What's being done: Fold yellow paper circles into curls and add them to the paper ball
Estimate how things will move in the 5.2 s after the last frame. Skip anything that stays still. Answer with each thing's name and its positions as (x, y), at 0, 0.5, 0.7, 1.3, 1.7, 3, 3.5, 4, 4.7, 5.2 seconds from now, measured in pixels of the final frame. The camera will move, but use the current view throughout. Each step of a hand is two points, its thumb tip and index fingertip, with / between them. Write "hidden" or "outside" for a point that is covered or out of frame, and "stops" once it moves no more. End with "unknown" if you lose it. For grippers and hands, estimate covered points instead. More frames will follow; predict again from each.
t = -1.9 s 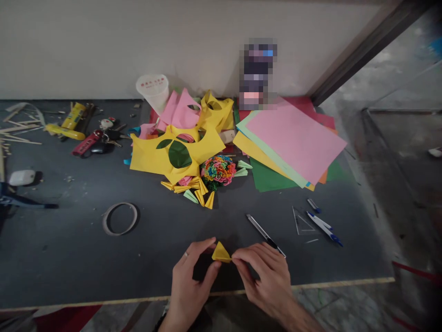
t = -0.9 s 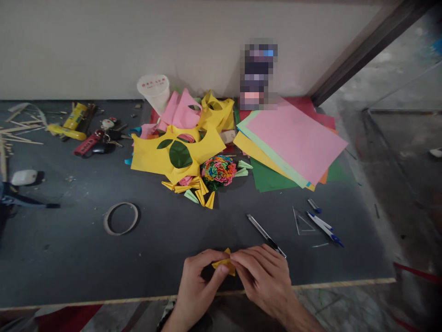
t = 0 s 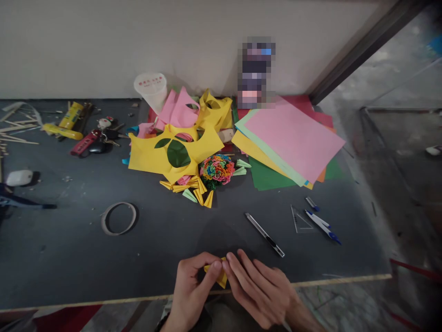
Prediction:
folded yellow paper circle: (219, 273) (222, 255) (221, 258) (222, 257) (220, 255) (222, 253) (222, 251) stops
thin metal rod: (304, 272) (286, 250) (286, 252) (285, 250) (285, 252) (288, 251) (289, 254) (288, 252) (287, 257) (286, 253)
left hand: (220, 260)/(223, 274) (220, 262)/(227, 266) (221, 259)/(225, 264) stops
right hand: (236, 286)/(224, 268) (234, 262)/(228, 262) (236, 260)/(228, 258) (235, 255)/(229, 262) (233, 256)/(228, 260) (236, 257)/(231, 263) (231, 259)/(227, 259) (231, 258)/(228, 262) (231, 257)/(229, 261) (232, 257)/(231, 259)

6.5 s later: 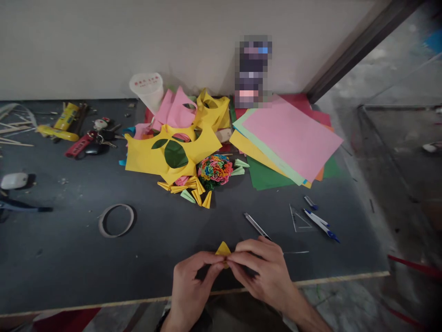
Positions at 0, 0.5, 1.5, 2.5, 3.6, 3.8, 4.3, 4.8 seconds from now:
folded yellow paper circle: (223, 253) (222, 258) (222, 260) (202, 264) (224, 268) (223, 258) (222, 252) (222, 260)
thin metal rod: (285, 253) (284, 252) (290, 255) (305, 260) (284, 235) (284, 236) (288, 244) (283, 244)
left hand: (222, 261)/(226, 262) (218, 264)/(225, 262) (216, 256)/(222, 257) (201, 248)/(201, 254) (205, 264)/(219, 243) (213, 265)/(221, 240) (220, 262)/(228, 263) (221, 264)/(227, 271)
right hand: (231, 258)/(227, 261) (232, 257)/(230, 261) (241, 268)/(225, 258) (260, 260)/(244, 264) (235, 260)/(230, 255) (236, 257)/(236, 261) (231, 260)/(227, 257) (233, 257)/(227, 260)

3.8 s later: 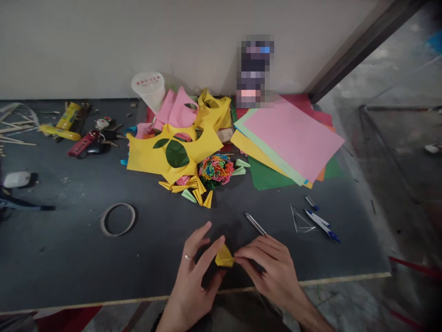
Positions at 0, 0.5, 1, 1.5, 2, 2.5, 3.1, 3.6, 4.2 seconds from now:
thin metal rod: (285, 236) (289, 244) (284, 244) (285, 248) (300, 267) (276, 240) (280, 241) stops
left hand: (214, 265)/(222, 240) (221, 261)/(229, 263) (222, 264)/(228, 270) (220, 259)/(224, 273) (222, 260)/(226, 274) (220, 274)/(228, 271) (219, 268)/(228, 264) (215, 263)/(225, 262) (218, 264)/(226, 265)
right hand: (237, 256)/(237, 261) (232, 259)/(228, 257) (235, 257)/(228, 259) (236, 262)/(225, 259) (240, 290)/(227, 271) (233, 270)/(227, 269) (234, 265)/(226, 261) (229, 261)/(225, 261) (231, 260)/(227, 264)

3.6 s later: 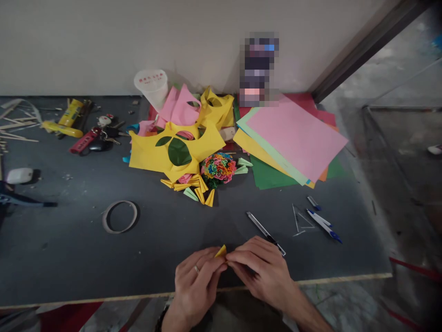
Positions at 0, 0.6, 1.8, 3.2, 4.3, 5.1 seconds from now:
thin metal rod: (282, 241) (284, 238) (284, 251) (288, 248) stops

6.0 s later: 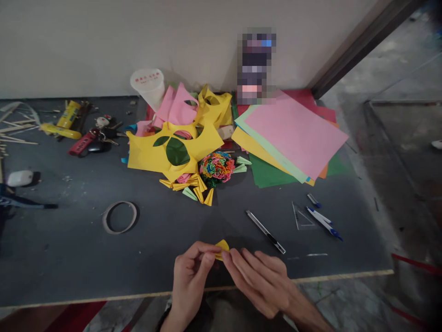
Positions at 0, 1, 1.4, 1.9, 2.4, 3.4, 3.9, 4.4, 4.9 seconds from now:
folded yellow paper circle: (221, 250) (208, 255) (218, 261) (216, 264) (215, 268) (209, 273) (214, 269) (218, 266) (209, 268)
thin metal rod: (291, 255) (288, 255) (296, 245) (280, 242) (293, 251) (283, 245) (277, 243) (292, 248) (285, 246)
left hand: (213, 249)/(219, 253) (207, 251)/(203, 227) (222, 256)/(223, 259) (219, 258)/(226, 265) (221, 258)/(224, 264) (218, 263)/(225, 265) (216, 262)/(225, 264) (220, 254)/(223, 264) (216, 259)/(223, 261)
right hand: (235, 272)/(221, 263) (257, 265)/(244, 261) (246, 252)/(233, 249) (233, 258)/(224, 251) (232, 272)/(223, 263) (233, 263)/(227, 264) (230, 260)/(227, 262) (236, 263)/(226, 252) (232, 259)/(226, 255)

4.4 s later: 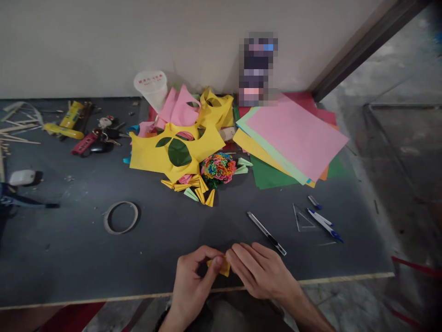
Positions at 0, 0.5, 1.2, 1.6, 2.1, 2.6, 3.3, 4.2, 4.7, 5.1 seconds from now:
folded yellow paper circle: (220, 267) (210, 268) (219, 264) (213, 267) (218, 266) (220, 268) (218, 264) (219, 264) (220, 263) (220, 261)
thin metal rod: (294, 249) (287, 247) (287, 248) (286, 247) (286, 251) (286, 248) (285, 250) (285, 250) (281, 247) (283, 244)
right hand: (237, 264)/(227, 252) (234, 260)/(228, 256) (232, 257)/(227, 258) (233, 257)/(226, 261) (231, 259)/(227, 258) (232, 259)/(232, 265) (233, 258)/(230, 262) (231, 260)/(229, 259) (229, 259)/(228, 265) (229, 257)/(226, 264)

